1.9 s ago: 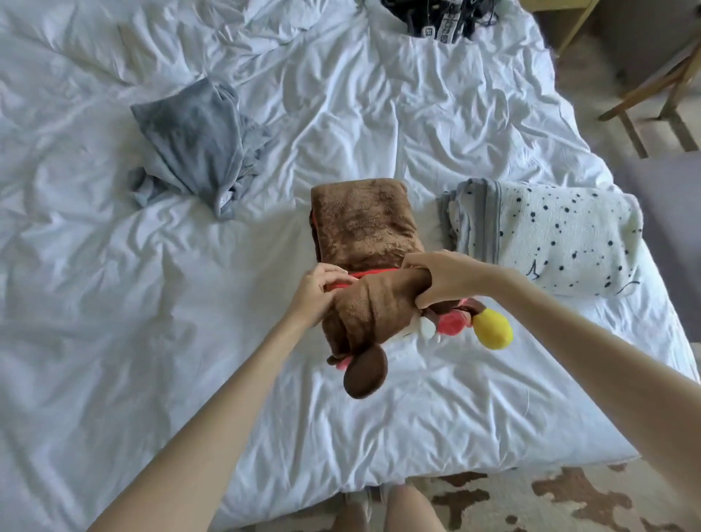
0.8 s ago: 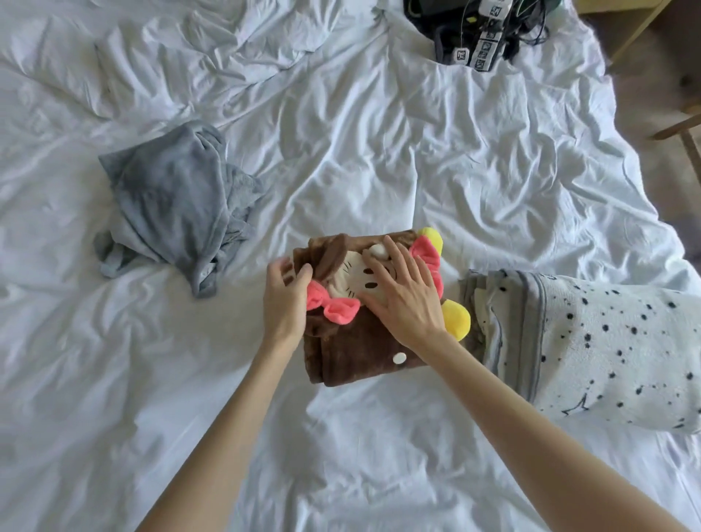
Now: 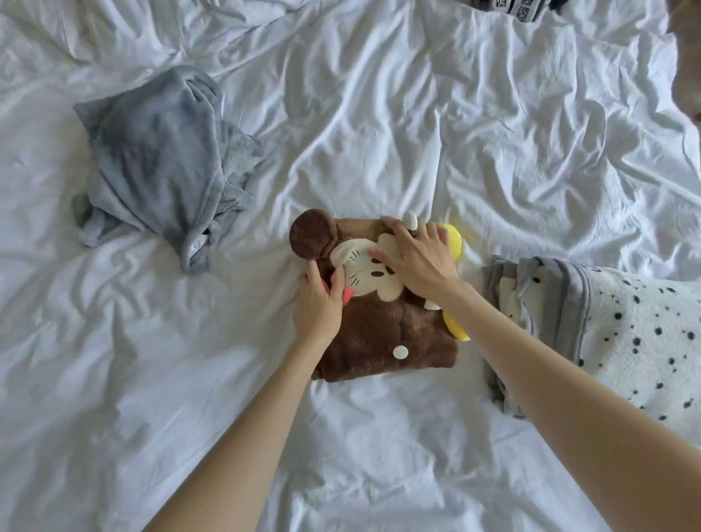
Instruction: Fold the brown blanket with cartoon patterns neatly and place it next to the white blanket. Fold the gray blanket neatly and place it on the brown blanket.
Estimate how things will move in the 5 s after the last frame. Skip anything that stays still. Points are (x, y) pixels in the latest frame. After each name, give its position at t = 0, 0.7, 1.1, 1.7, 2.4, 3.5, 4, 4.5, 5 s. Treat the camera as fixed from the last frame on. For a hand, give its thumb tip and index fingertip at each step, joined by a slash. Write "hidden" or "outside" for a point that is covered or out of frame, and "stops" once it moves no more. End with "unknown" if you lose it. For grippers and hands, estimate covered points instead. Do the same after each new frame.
brown cartoon mouse blanket: (380, 302) (370, 353) (349, 379) hidden outside hidden hidden hidden hidden
gray fleece blanket: (164, 165) (164, 165) (164, 165) (164, 165) (164, 165) (164, 165) (164, 165) (179, 160) (162, 205)
left hand: (341, 267)/(317, 255) (317, 291)/(326, 293) (296, 310)/(295, 308) (455, 247)/(409, 250) outside/(619, 280) (339, 336)/(338, 344) (198, 315)/(201, 309) (187, 305)/(190, 295) (186, 312)/(184, 313)
right hand: (373, 247)/(385, 215) (377, 270)/(409, 260) (390, 304)/(414, 303) (659, 301)/(594, 326) outside (472, 342)/(478, 310) (258, 279)/(258, 258) (207, 232)/(201, 232) (197, 311)/(214, 317)

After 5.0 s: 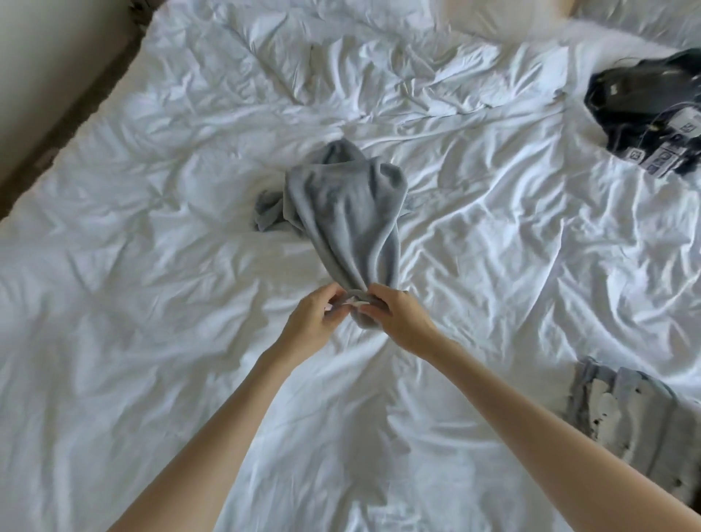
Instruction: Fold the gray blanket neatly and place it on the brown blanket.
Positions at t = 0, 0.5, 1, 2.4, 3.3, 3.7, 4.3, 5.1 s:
gray fleece blanket: (345, 219) (384, 255) (430, 227) (503, 366) (566, 362) (549, 289) (627, 356) (591, 344)
left hand: (350, 304)/(347, 304) (307, 182)/(302, 184) unknown
right hand: (362, 306)/(377, 315) (484, 352)/(523, 326) unknown

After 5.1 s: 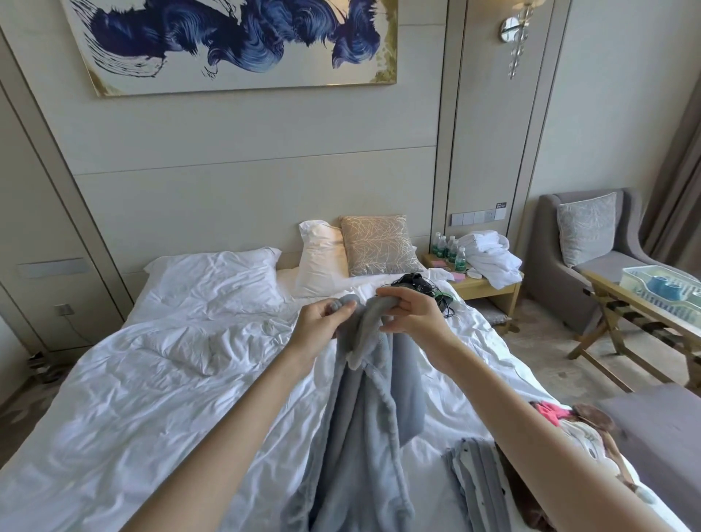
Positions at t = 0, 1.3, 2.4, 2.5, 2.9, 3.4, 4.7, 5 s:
gray fleece blanket: (361, 422) (378, 411) (331, 394) (330, 395) (347, 419) (340, 412) (387, 459) (393, 456)
left hand: (357, 304)/(350, 314) (356, 292)/(362, 298) (220, 281)/(220, 295) (225, 284)/(225, 299) (358, 343)/(357, 308) (326, 316)/(329, 314) (352, 369)/(352, 361) (371, 354)/(370, 346)
right hand: (390, 332)/(378, 298) (388, 312)/(381, 282) (411, 342)/(442, 344) (411, 328)/(432, 342) (362, 307)/(371, 326) (385, 334)/(419, 323) (413, 357)/(406, 352) (413, 358)/(394, 349)

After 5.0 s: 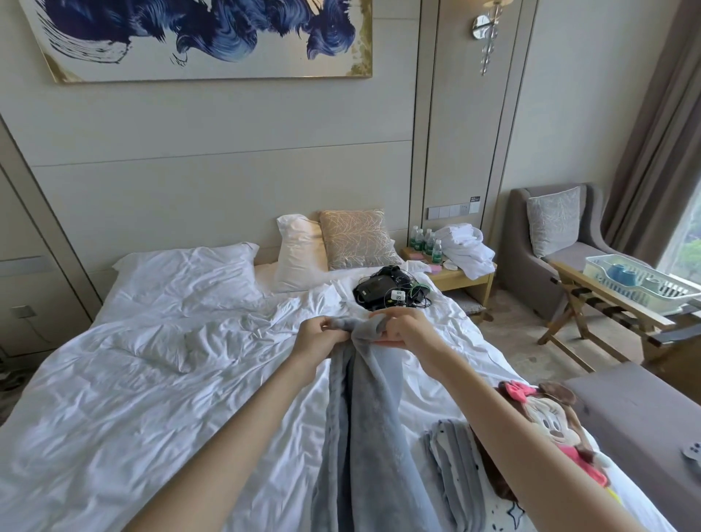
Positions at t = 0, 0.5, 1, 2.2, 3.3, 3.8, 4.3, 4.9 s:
gray fleece blanket: (370, 433) (375, 430) (385, 436) hidden (310, 377) outside outside outside
left hand: (348, 338)/(347, 330) (362, 315)/(363, 311) (366, 327)/(379, 313) unknown
right hand: (388, 339)/(369, 331) (368, 320)/(389, 323) (371, 319)/(385, 323) unknown

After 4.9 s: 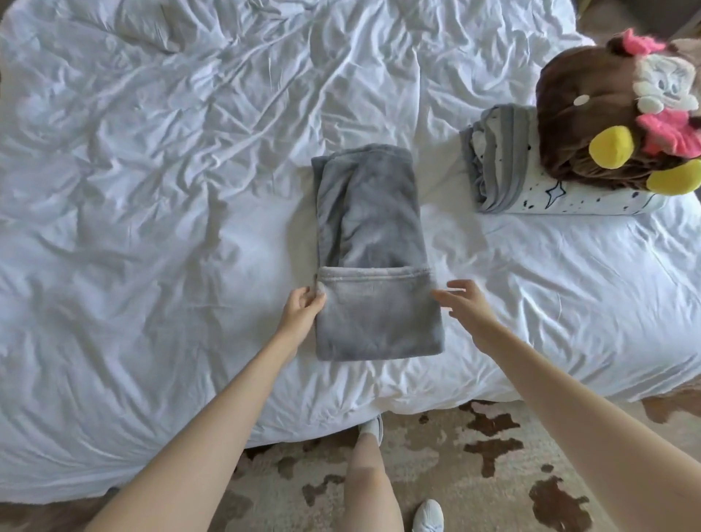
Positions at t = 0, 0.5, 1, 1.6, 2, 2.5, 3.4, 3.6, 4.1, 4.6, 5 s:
gray fleece blanket: (372, 258) (372, 255) (373, 248) (373, 238) (374, 233) (372, 238) (373, 283) (373, 282) (372, 283) (371, 239) (371, 232)
left hand: (323, 295)/(318, 292) (329, 241)/(327, 236) (369, 164)/(364, 173) (333, 175)/(323, 182) (338, 170)/(336, 170) (327, 173)/(319, 154) (320, 260)/(341, 245) (323, 272)/(343, 252) (344, 368)/(356, 316) (328, 238)/(327, 219) (327, 200)/(324, 199)
right hand: (433, 293)/(445, 287) (411, 256)/(427, 243) (398, 191)/(414, 179) (386, 168)/(367, 136) (392, 162)/(387, 157) (391, 161)/(400, 158) (414, 255)/(398, 245) (418, 279)/(403, 259) (418, 342)/(399, 319) (410, 231)/(417, 217) (395, 205)/(409, 206)

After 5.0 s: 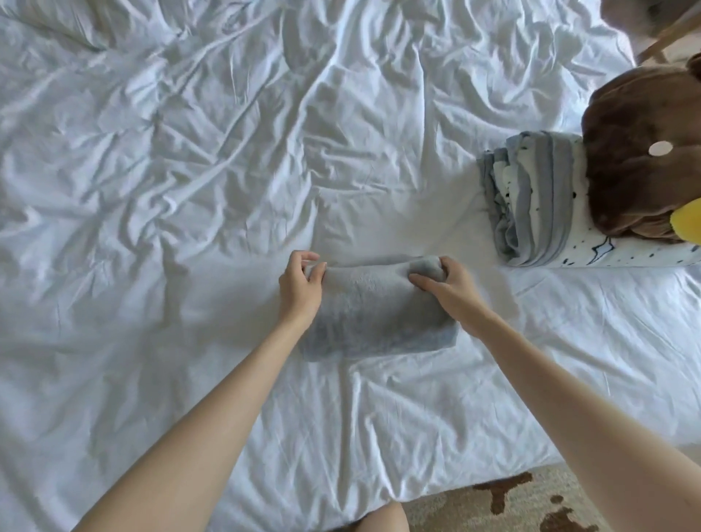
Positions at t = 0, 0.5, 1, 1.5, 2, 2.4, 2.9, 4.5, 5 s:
gray fleece blanket: (378, 307) (373, 302) (373, 307) (423, 246) outside outside outside outside outside
left hand: (320, 266)/(314, 262) (356, 274)/(356, 252) (331, 273)/(314, 259) (341, 204)/(337, 224) outside outside/(689, 22) outside/(671, 83) unknown
right hand: (409, 276)/(425, 273) (392, 257)/(397, 243) (399, 276)/(428, 251) (481, 206)/(475, 217) outside outside outside outside outside

